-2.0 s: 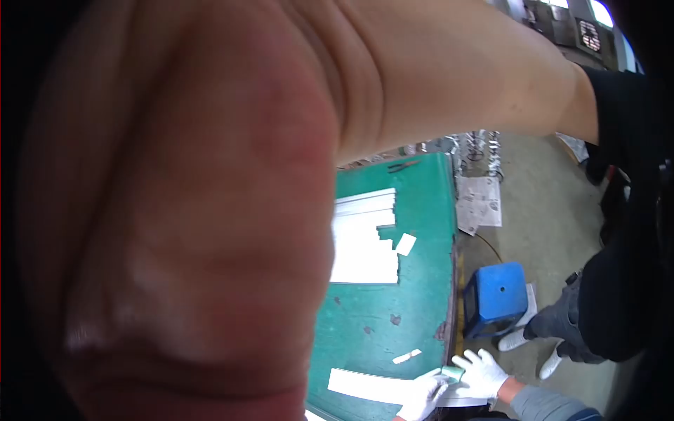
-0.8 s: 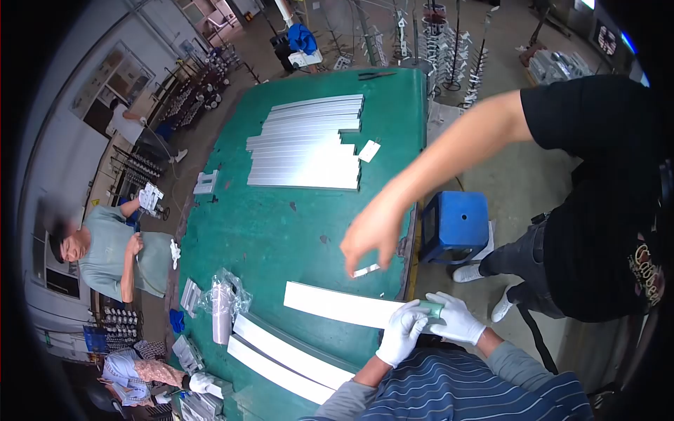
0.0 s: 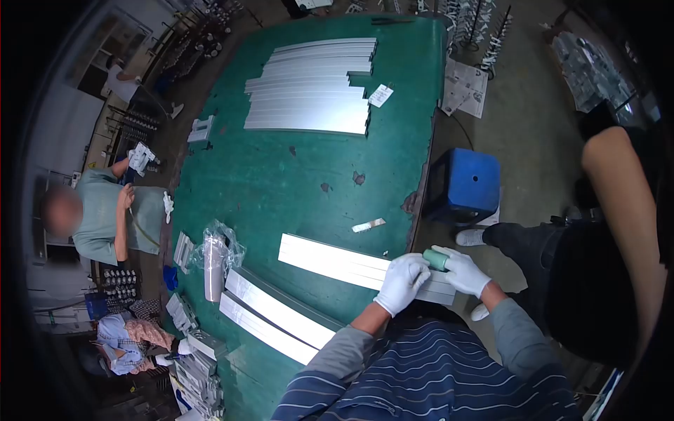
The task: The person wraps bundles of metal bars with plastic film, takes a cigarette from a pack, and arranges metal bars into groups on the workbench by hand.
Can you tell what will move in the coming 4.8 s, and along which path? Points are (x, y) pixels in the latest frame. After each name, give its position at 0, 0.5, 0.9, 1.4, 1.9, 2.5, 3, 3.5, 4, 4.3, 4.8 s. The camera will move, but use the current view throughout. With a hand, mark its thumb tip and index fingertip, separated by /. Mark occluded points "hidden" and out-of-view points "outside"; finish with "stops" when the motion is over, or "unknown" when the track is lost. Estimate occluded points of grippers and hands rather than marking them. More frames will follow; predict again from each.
bundle of silver metal bars: (365, 270) (375, 271) (379, 269) (376, 270) (376, 272) (367, 272) (354, 270) (362, 270) stops
small green roll of plastic film: (436, 260) (430, 256) (432, 254) (430, 254) (429, 268) (429, 291) (433, 268) (435, 248) (433, 271) (432, 287) (428, 315)
left hand: (432, 275)/(428, 272) (432, 273)/(430, 267) (436, 275)/(437, 268) (426, 285)/(434, 271) (424, 285)/(434, 269) (420, 303)/(434, 276) (425, 288)/(426, 274) (418, 286)/(414, 276) (420, 288)/(426, 266) stops
right hand: (448, 272)/(438, 251) (439, 251)/(429, 258) (441, 255)/(434, 259) (436, 253)/(430, 259) (434, 289)/(426, 287) (434, 303)/(426, 293) (433, 273)/(435, 264) (436, 254)/(430, 253) (435, 259)/(425, 265) (429, 293)/(429, 283) (427, 322)/(420, 312)

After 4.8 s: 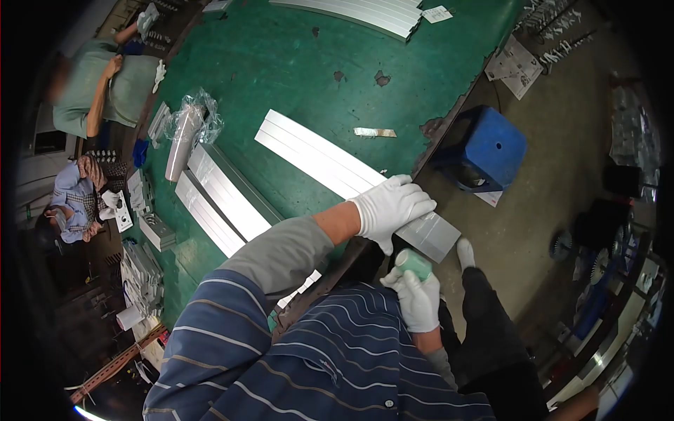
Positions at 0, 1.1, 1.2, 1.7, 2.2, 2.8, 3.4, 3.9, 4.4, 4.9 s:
small green roll of plastic film: (413, 264) (428, 200) (429, 205) (435, 242) (449, 194) (438, 221) (425, 252) (446, 195) (430, 193) (420, 195)
left hand: (408, 231)/(431, 205) (434, 192)/(443, 170) (431, 190)/(444, 167) (424, 187)/(436, 160) (444, 203)/(458, 183) (424, 247)/(447, 203) (429, 226)/(436, 196) (431, 209)/(428, 189) (439, 206)/(433, 178) (427, 239)/(432, 207)
right hand: (410, 272)/(404, 257) (434, 196)/(423, 195) (423, 211)/(411, 210) (426, 254)/(416, 245) (452, 207)/(452, 197) (427, 204)/(415, 211) (431, 257)/(419, 245) (446, 208)/(441, 210) (435, 196)/(428, 193) (425, 202)/(419, 195)

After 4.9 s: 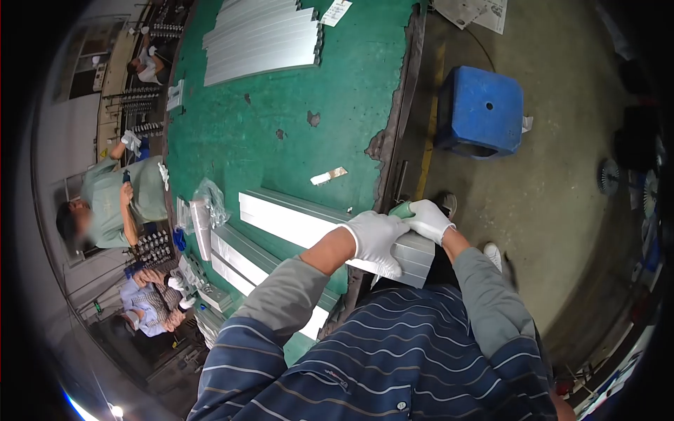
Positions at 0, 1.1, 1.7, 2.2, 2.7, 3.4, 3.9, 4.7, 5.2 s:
small green roll of plastic film: (402, 212) (438, 173) (326, 120) (325, 126) stops
left hand: (395, 272)/(401, 233) (401, 223)/(403, 205) (332, 300)/(331, 287) (356, 324)/(353, 310) (241, 405)/(224, 391) (298, 354)/(308, 342) (329, 350)/(336, 345) (278, 357)/(291, 352) (371, 361)/(369, 352)
right hand: (404, 222)/(399, 214) (433, 192)/(429, 184) (329, 128)/(322, 121) (483, 199)/(488, 190) (473, 273)/(475, 273) (412, 352)/(417, 325) (394, 368)/(402, 358) (449, 352)/(445, 324) (387, 349)/(394, 351)

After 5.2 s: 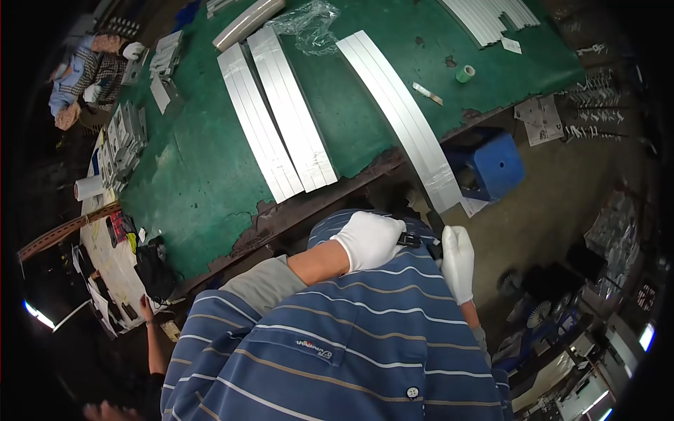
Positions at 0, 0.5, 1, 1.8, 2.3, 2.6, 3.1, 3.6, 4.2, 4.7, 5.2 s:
left hand: (404, 244)/(393, 237) (434, 214)/(425, 216) (451, 243)/(442, 236) (451, 253)/(439, 249) (455, 260)/(441, 256) (459, 260)/(445, 254) (358, 291)/(358, 294) (362, 311)/(365, 316) (393, 163)/(398, 176) (405, 127)/(401, 133) (416, 101)/(411, 99)
right hand: (451, 231)/(442, 240) (476, 207)/(465, 219) (482, 217)/(474, 227) (483, 229)/(479, 237) (475, 235)/(473, 243) (471, 233)/(470, 237) (506, 261)/(499, 264) (489, 246)/(492, 237) (458, 166)/(449, 170) (442, 175)/(433, 171) (445, 144)/(429, 116)

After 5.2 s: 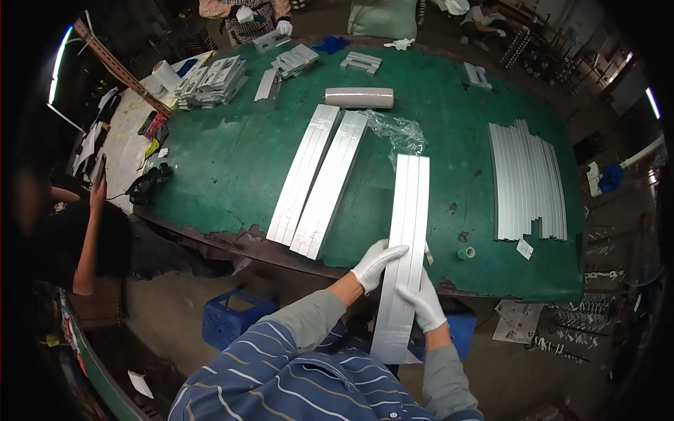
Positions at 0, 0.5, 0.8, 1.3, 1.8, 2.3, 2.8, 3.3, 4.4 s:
bundle of silver metal bars: (406, 253) (433, 193) (422, 226) (400, 223) (369, 221) (417, 234) (441, 262) (409, 264) (405, 232)
left hand: (405, 249)/(407, 245) (432, 233)/(421, 166) (411, 241)/(411, 173) (416, 255)/(419, 169) (351, 261)/(392, 279) (371, 254)/(408, 228) (392, 233)/(412, 231) (407, 221)/(408, 229) (412, 177)/(395, 166)
right hand: (402, 290)/(410, 265) (406, 252)/(417, 208) (391, 259)/(405, 221) (393, 243)/(405, 111) (387, 234)/(385, 171) (443, 236)/(430, 177) (523, 307)/(530, 296) (427, 338)/(427, 335) (410, 310)/(400, 303)

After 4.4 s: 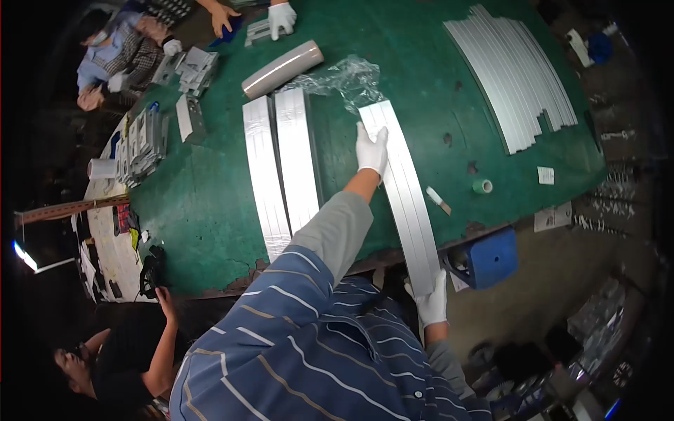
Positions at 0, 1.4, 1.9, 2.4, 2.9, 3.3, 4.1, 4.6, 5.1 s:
bundle of silver metal bars: (406, 196) (401, 228) (408, 227) (407, 229) (407, 229) (407, 229) (407, 237) (402, 234) (410, 233)
small green roll of plastic film: (482, 186) (482, 186) (484, 186) (496, 272) (460, 318) (465, 305) (442, 272) (437, 282) (431, 295)
left hand: (386, 133)/(361, 126) (442, 256)/(429, 250) (438, 252)/(426, 244) (476, 278)/(483, 266) (462, 311)/(466, 312) (467, 304)/(470, 304) (423, 282)/(432, 283) (413, 279)/(429, 279) (414, 292)/(427, 282)
right hand: (446, 277)/(434, 268) (438, 291)/(428, 286) (486, 195)/(489, 182) (517, 287)/(498, 269) (450, 327)/(455, 311) (461, 315)/(471, 303) (440, 287)/(455, 270) (407, 284)/(406, 273) (431, 305)/(431, 288)

